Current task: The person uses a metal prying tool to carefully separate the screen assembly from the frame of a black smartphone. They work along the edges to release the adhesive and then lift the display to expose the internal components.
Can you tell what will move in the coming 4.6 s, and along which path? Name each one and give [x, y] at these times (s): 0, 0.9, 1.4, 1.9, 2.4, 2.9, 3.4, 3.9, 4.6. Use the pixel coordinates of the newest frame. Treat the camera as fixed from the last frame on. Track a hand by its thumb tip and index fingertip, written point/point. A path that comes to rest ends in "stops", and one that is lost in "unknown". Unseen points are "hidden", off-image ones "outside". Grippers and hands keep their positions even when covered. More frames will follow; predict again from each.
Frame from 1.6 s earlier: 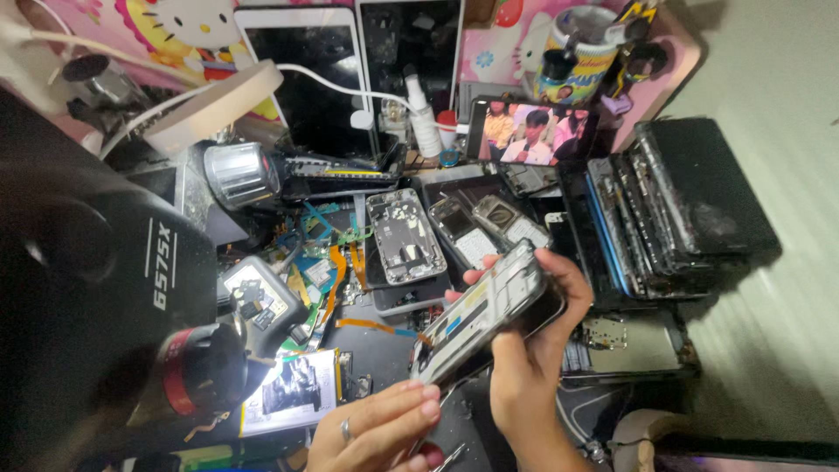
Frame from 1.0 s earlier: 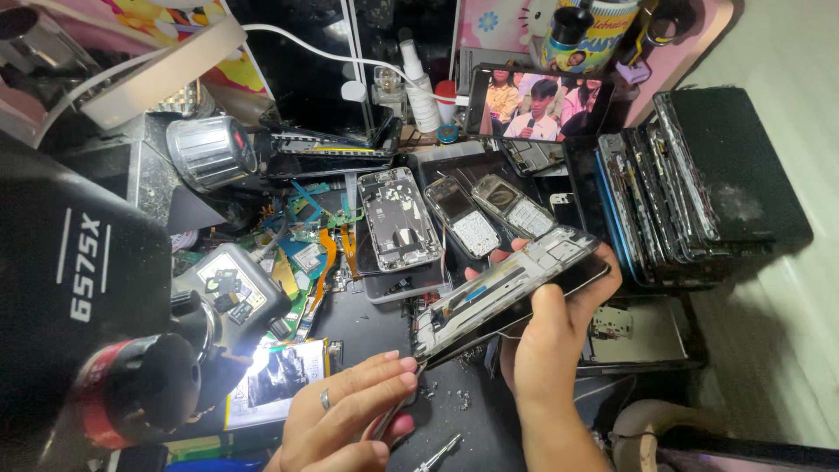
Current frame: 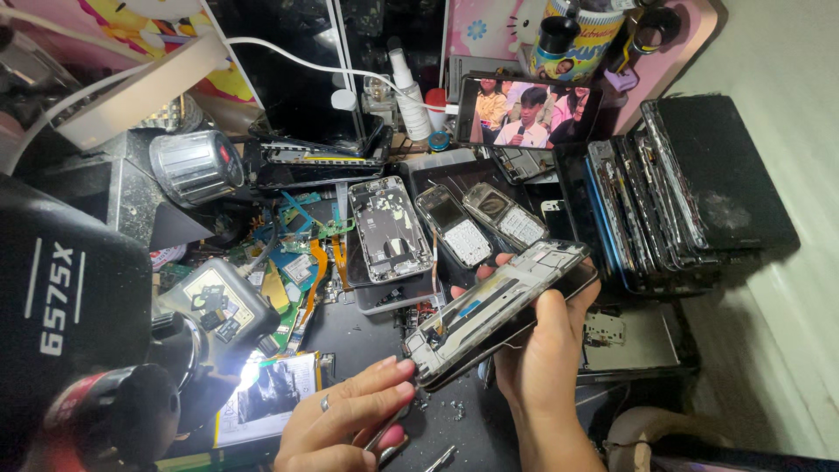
black smartphone with loose screen: [499, 315] [505, 316] [512, 308] [529, 308] [517, 316] [504, 317] [504, 319] [516, 316] [531, 322]
thin metal prying tool: [385, 427] [384, 428] [395, 425] [382, 434] [391, 428] [392, 423] [382, 428] [354, 446] [329, 435]
left hand: [384, 442]/[366, 448] [386, 448]/[362, 462] [400, 407]/[376, 444] [388, 427]/[395, 382] [387, 418]/[399, 392] [396, 413]/[384, 439] [388, 439]/[354, 470] [388, 429]/[342, 462] [380, 399]/[352, 417]
right hand: [540, 285]/[549, 252] [547, 286]/[567, 255] [540, 289]/[578, 255] [561, 283]/[585, 248] [550, 291]/[584, 251] [527, 299]/[571, 247] [534, 287]/[555, 247] [558, 284]/[558, 251] [588, 278]/[534, 253]

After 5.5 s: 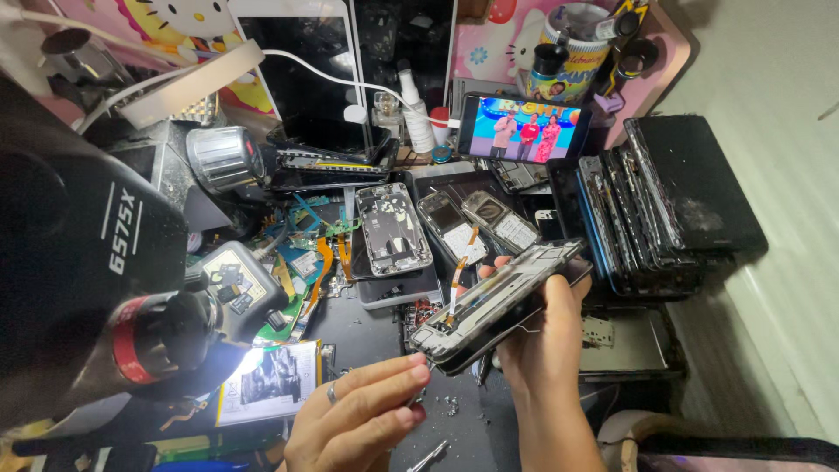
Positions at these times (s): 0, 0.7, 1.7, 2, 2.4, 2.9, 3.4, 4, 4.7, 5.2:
black smartphone with loose screen: [501, 307] [502, 311] [497, 299] [505, 296] [474, 314] [424, 344] [386, 344] [437, 319] stops
thin metal prying tool: hidden [322, 440] [309, 391] [334, 393] [364, 395] [379, 437] [341, 445] [330, 352] [351, 368] [341, 360]
left hand: [418, 407]/[400, 407] [400, 412]/[387, 403] [380, 365]/[365, 360] [377, 418]/[360, 416] [369, 403]/[363, 408] [409, 429]/[375, 374] [401, 402]/[359, 375] [376, 379]/[372, 358] [395, 385]/[391, 379] [378, 386]/[381, 370]
right hand: [546, 268]/[519, 252] [535, 275]/[526, 253] [521, 283]/[571, 245] [528, 280]/[587, 242] [463, 333]/[534, 263] [395, 363]/[446, 353] [412, 354]/[393, 326] [435, 370]/[396, 348] [450, 351]/[444, 330] [437, 345]/[466, 337]

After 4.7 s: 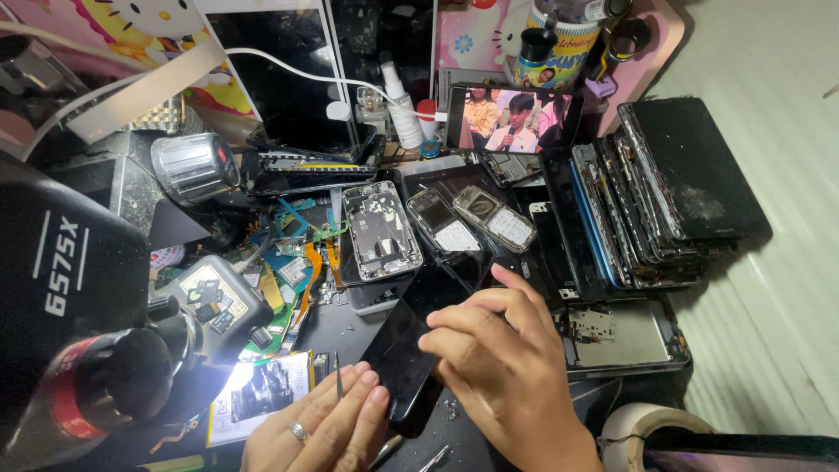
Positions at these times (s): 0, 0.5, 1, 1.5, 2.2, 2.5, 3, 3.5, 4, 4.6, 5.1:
black smartphone with loose screen: [422, 328] [419, 325] [391, 302] [401, 304] [427, 336] [452, 318] [462, 308] [460, 303] [478, 296] [466, 327] [463, 327]
thin metal prying tool: [338, 380] [327, 374] [305, 381] [314, 369] [323, 357] [374, 395] [397, 403] [398, 379] [408, 380] [417, 381] [395, 402]
left hand: [385, 396]/[379, 391] [367, 398]/[368, 382] [355, 389]/[350, 379] [335, 396]/[329, 377] [340, 427]/[340, 395] [360, 430]/[375, 413] [366, 449]/[367, 418] [397, 401]/[374, 399] [422, 389]/[377, 422] [399, 418]/[413, 376] [374, 434]/[371, 419]
right hand: [438, 360]/[430, 339] [425, 353]/[454, 345] [406, 369]/[413, 311] [381, 414]/[407, 343] [391, 376]/[427, 340] [394, 349]/[489, 302] [404, 333]/[495, 320] [408, 326]/[479, 321] [411, 339]/[518, 313] [408, 344]/[504, 321] [409, 353]/[501, 311]

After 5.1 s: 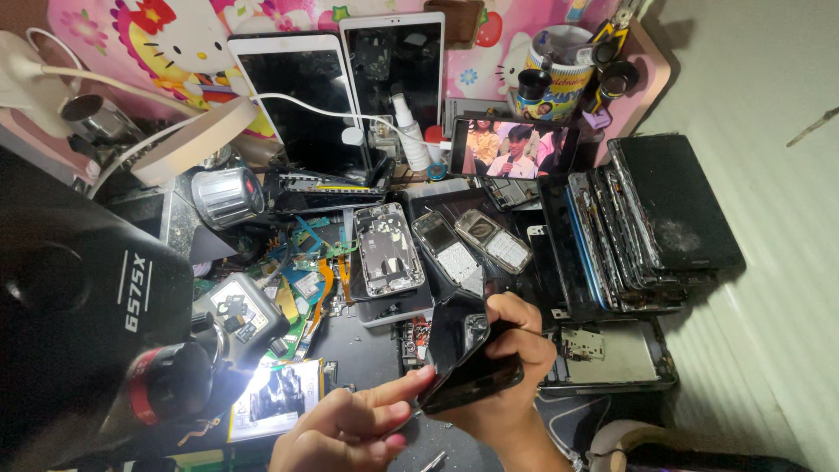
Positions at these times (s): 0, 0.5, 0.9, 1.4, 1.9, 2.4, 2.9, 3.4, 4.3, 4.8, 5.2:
thin metal prying tool: [400, 423] [417, 409] hidden hidden hidden hidden hidden [384, 446] [399, 409] [406, 410] [389, 438]
left hand: [379, 454]/[376, 439] [379, 417]/[380, 439] [398, 416]/[405, 371] [404, 429]/[435, 375] [386, 424]/[383, 422] [399, 413]/[409, 383] [420, 435]/[420, 428] [374, 470]/[369, 437] [399, 418]/[374, 451] [390, 421]/[382, 438] [410, 420]/[381, 446]
right hand: [414, 378]/[499, 342] [422, 389]/[505, 335] [421, 381]/[503, 335] [418, 385]/[493, 332] [432, 378]/[496, 342] [436, 383]/[504, 354] [428, 408]/[508, 326] [424, 420]/[497, 332] [426, 399]/[493, 336] [430, 397]/[493, 334] [438, 397]/[498, 329]

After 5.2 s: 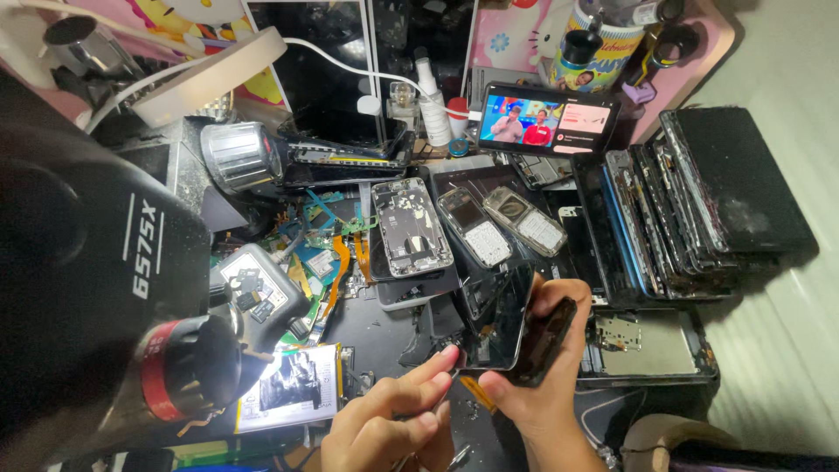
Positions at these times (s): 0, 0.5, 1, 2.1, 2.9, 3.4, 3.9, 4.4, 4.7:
black smartphone with loose screen: [509, 325] [505, 324] [502, 323] [512, 322] [501, 326] [515, 327] [481, 347] [468, 351] [488, 351]
thin metal prying tool: [426, 414] hidden hidden [444, 386] [417, 426] [398, 454] [342, 446] [347, 407] [361, 415]
left hand: [448, 396]/[418, 422] [431, 401]/[407, 425] [431, 396]/[402, 432] [420, 392]/[406, 419] [439, 437]/[407, 456] [441, 408]/[411, 423] [419, 395]/[399, 401] [407, 372]/[394, 375] [413, 391]/[399, 392]
right hand: [483, 372]/[543, 302] [473, 367]/[539, 305] [469, 363]/[535, 299] [491, 363]/[553, 299] [475, 374]/[538, 304] [500, 378]/[553, 299] [479, 360]/[492, 364] [490, 386]/[475, 355] [493, 377]/[501, 370]

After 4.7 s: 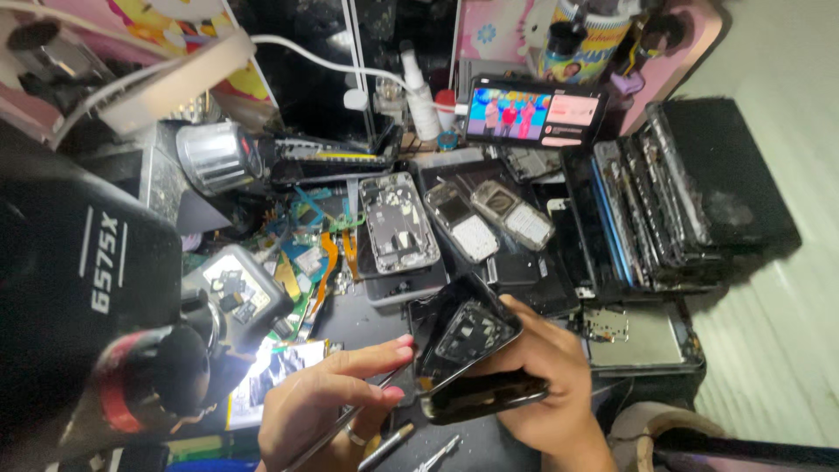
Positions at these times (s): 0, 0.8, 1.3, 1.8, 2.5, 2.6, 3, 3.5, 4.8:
black smartphone with loose screen: [472, 351] [458, 367] [464, 377] [468, 378] [464, 375] [463, 378] [464, 377] [460, 381] [466, 377]
thin metal prying tool: [343, 420] outside outside outside hidden hidden hidden hidden [402, 428]
precision screwdriver with pink handle: [435, 458] [435, 458] [435, 458] [435, 458] [435, 458] [435, 458] outside outside outside
left hand: [397, 393]/[382, 395] [401, 438]/[384, 430] [395, 431]/[378, 442] [403, 438]/[386, 446] outside outside outside outside outside/[386, 456]
right hand: [477, 377]/[485, 370] [482, 371]/[475, 357] [479, 381]/[483, 363] [473, 392]/[483, 375] [492, 387]/[493, 370] [485, 385]/[488, 371] [480, 386]/[483, 369] [478, 388]/[478, 369] [499, 381]/[468, 355]

